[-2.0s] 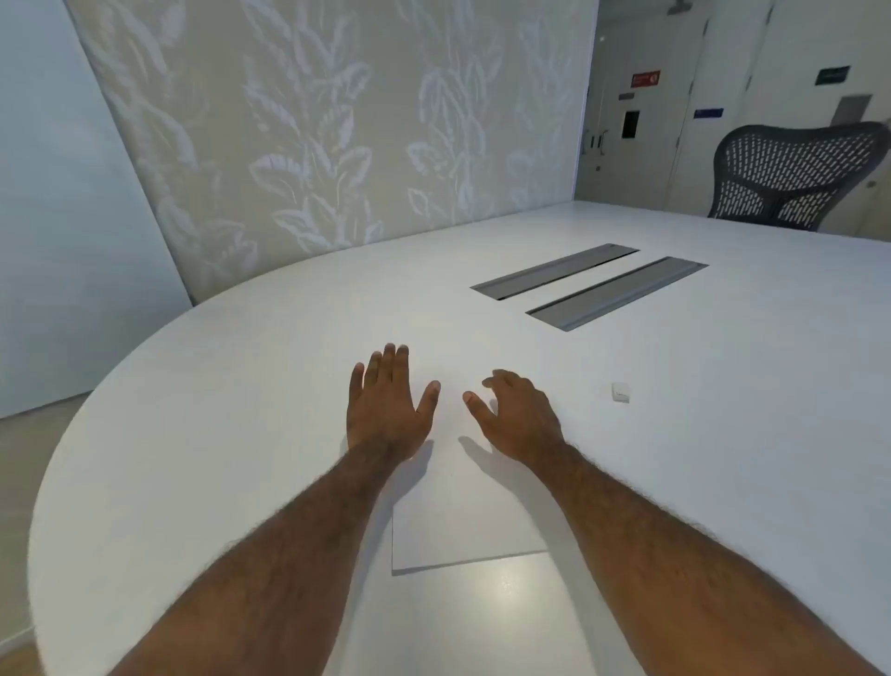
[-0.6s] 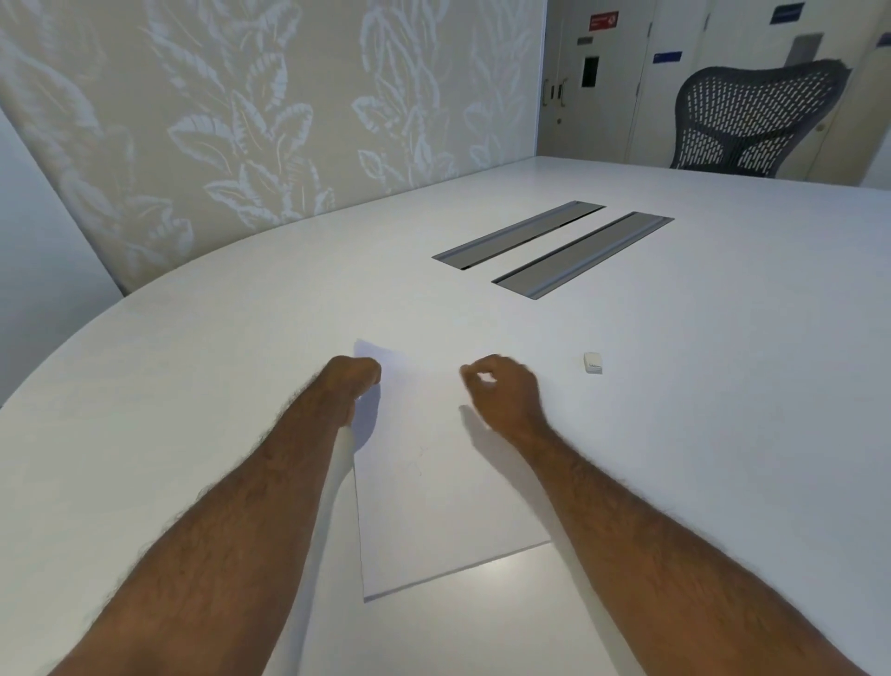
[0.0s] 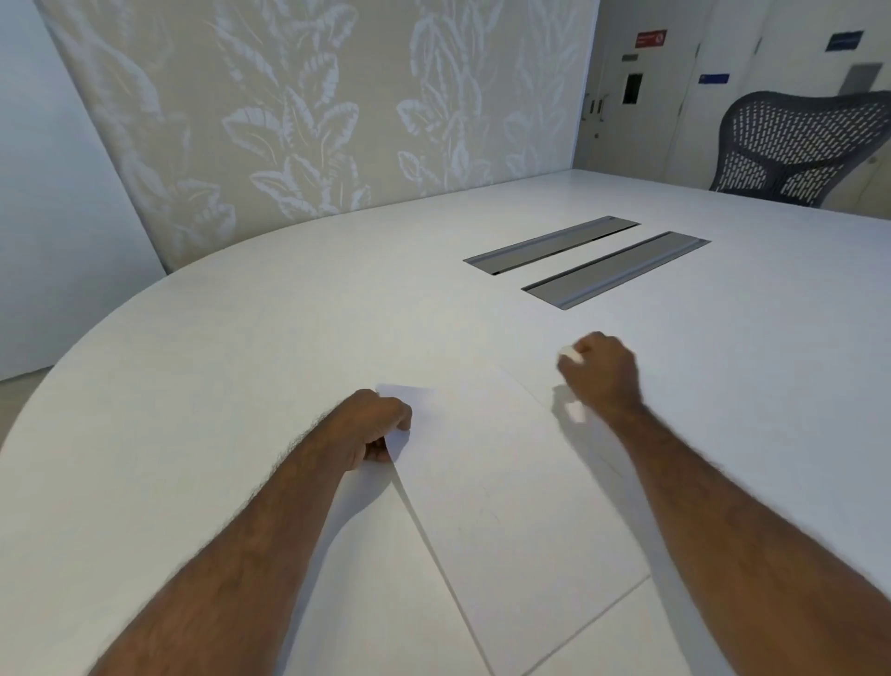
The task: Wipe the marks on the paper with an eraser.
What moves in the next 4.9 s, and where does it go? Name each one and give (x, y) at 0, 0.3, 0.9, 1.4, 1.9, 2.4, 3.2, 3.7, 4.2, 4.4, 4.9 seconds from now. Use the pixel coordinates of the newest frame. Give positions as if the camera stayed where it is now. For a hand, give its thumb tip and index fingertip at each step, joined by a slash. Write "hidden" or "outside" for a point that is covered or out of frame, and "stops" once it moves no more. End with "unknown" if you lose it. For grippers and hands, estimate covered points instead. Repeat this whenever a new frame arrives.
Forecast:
white paper sheets: (504, 495) (491, 513) (493, 523) (487, 510) stops
small white eraser: (569, 354) (469, 399) (458, 407) (409, 436) (406, 443) (401, 425) (399, 419) (413, 429) (433, 414) (410, 440) (467, 394)
left hand: (402, 426)/(402, 427) (406, 427)/(399, 414) (448, 482)/(384, 399) stops
right hand: (566, 359)/(575, 355) (459, 402)/(469, 399) (455, 410)/(460, 408) (407, 448)/(405, 434) (405, 450)/(408, 439) (393, 426)/(398, 416) (391, 416)/(400, 405) (406, 427)/(417, 423) (433, 415)/(438, 414) (413, 443)/(421, 454) (473, 394)/(477, 403)

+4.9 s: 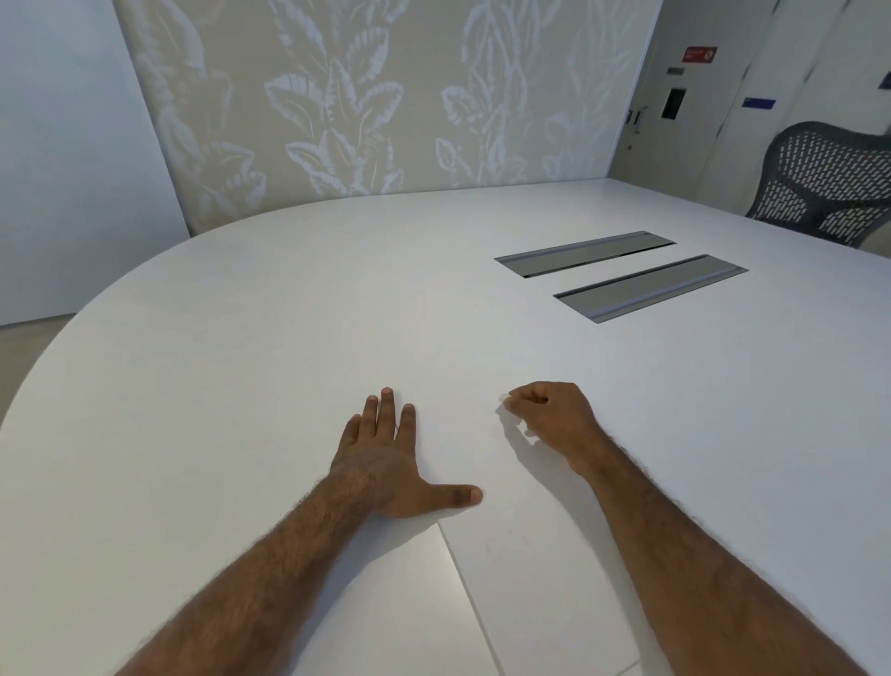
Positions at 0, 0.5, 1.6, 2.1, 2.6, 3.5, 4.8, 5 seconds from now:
small white eraser: (505, 400) (461, 427) (463, 405) (515, 395) (523, 401) hidden (487, 470) (495, 457)
left hand: (478, 491)/(407, 396) (478, 491)/(419, 400) (478, 489)/(432, 402) (478, 489)/(428, 401) (485, 452)/(432, 388) (490, 441)/(452, 389) (506, 572)/(443, 431) (504, 572)/(443, 433)
right hand: (507, 399)/(510, 409) (454, 431)/(456, 427) (457, 410)/(463, 413) (511, 401)/(514, 397) (516, 408)/(510, 402) (548, 386)/(535, 371) (476, 487)/(474, 464) (480, 470)/(481, 449)

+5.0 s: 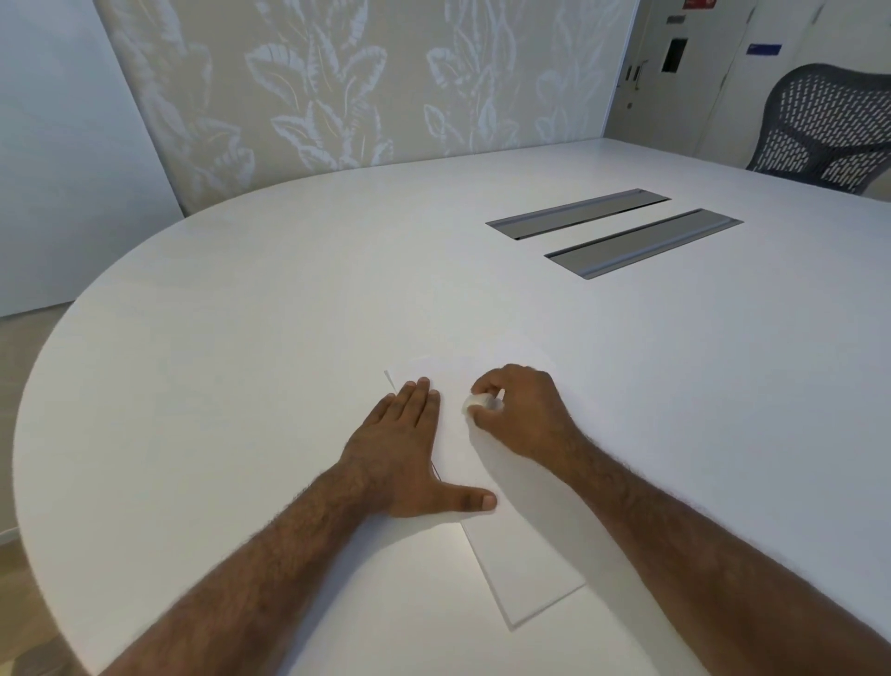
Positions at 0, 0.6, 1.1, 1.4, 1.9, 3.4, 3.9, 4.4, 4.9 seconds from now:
small white eraser: (482, 401) (451, 436) (466, 442) (467, 433) (487, 412) (533, 357) (540, 355) (547, 352) (570, 345)
left hand: (490, 499)/(433, 384) (491, 498)/(435, 384) (493, 501)/(435, 385) (492, 499)/(433, 384) (491, 502)/(433, 385) (491, 490)/(430, 380) (443, 439)/(395, 372) (507, 410)/(467, 353) (489, 357)/(433, 325)
right hand: (468, 414)/(469, 396) (446, 441)/(442, 422) (462, 448)/(459, 433) (461, 445)/(457, 432) (480, 413)/(479, 405) (524, 369)/(525, 359) (531, 380)/(508, 387) (531, 349)/(542, 341) (561, 338)/(562, 326)

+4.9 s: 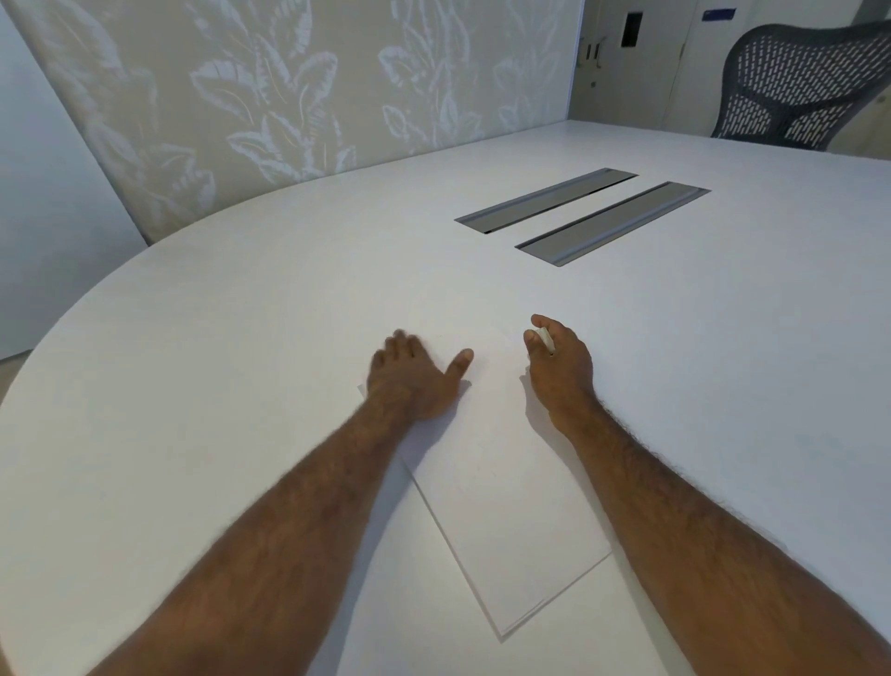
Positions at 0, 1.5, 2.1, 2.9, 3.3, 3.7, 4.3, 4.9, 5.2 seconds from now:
small white eraser: (544, 339) (512, 352) (480, 462) (467, 489) (482, 483) (494, 452) (487, 483) (507, 426) (485, 458)
left hand: (464, 360)/(406, 333) (483, 522)/(425, 414) (488, 536)/(443, 419) (490, 546)/(445, 427) stops
right hand: (534, 333)/(535, 320) (508, 357)/(511, 347) (475, 482)/(469, 460) (471, 485)/(464, 471) (485, 488)/(469, 474) (493, 471)/(478, 458) (493, 489)/(475, 476) (497, 436)/(488, 427) (482, 449)/(472, 437)

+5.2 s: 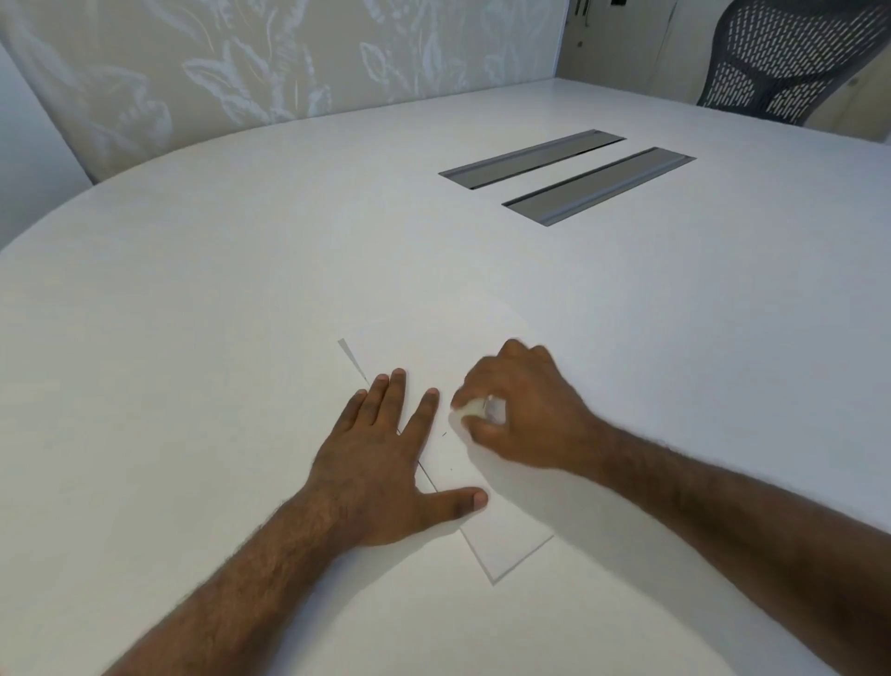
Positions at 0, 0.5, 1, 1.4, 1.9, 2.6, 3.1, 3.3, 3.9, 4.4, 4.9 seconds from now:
small white eraser: (472, 410) (474, 439) (503, 399) (473, 436) (492, 412) (512, 352) (536, 317) (529, 322) (524, 337) (520, 349) (552, 330)
left hand: (479, 493)/(431, 377) (481, 494)/(431, 377) (476, 492)/(429, 377) (480, 494)/(431, 378) (478, 495)/(430, 379) (481, 489)/(431, 372) (524, 482)/(501, 380) (538, 507)/(518, 412) (460, 447)/(429, 367) (361, 343)/(294, 316) (512, 345)/(505, 305)
right hand: (470, 401)/(459, 389) (469, 436)/(456, 421) (493, 405)/(484, 394) (470, 432)/(459, 418) (485, 405)/(480, 397) (502, 349)/(498, 345) (546, 311)/(540, 316) (545, 320)/(521, 310) (526, 330)/(510, 333) (507, 357)/(512, 330) (539, 321)/(535, 330)

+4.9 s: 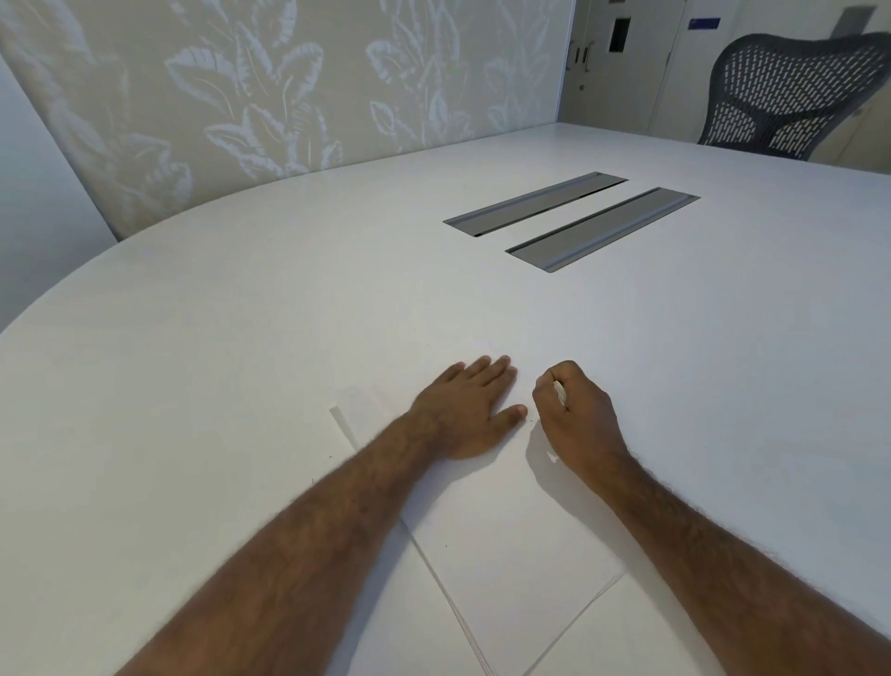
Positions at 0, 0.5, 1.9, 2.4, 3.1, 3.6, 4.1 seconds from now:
small white eraser: (558, 390) (577, 382) hidden hidden (567, 385) (607, 392) (642, 399)
left hand: (518, 405)/(510, 361) (574, 476)/(561, 409) (408, 376)/(371, 344) (374, 428)/(340, 376) (409, 478)/(360, 399) (350, 442)/(327, 405) (380, 381)/(376, 396)
right hand: (544, 381)/(540, 391) (583, 360)/(573, 381) (551, 366)/(547, 384) (552, 369)/(548, 386) (549, 366)/(547, 382) (632, 383)/(625, 366) (543, 398)/(554, 398)

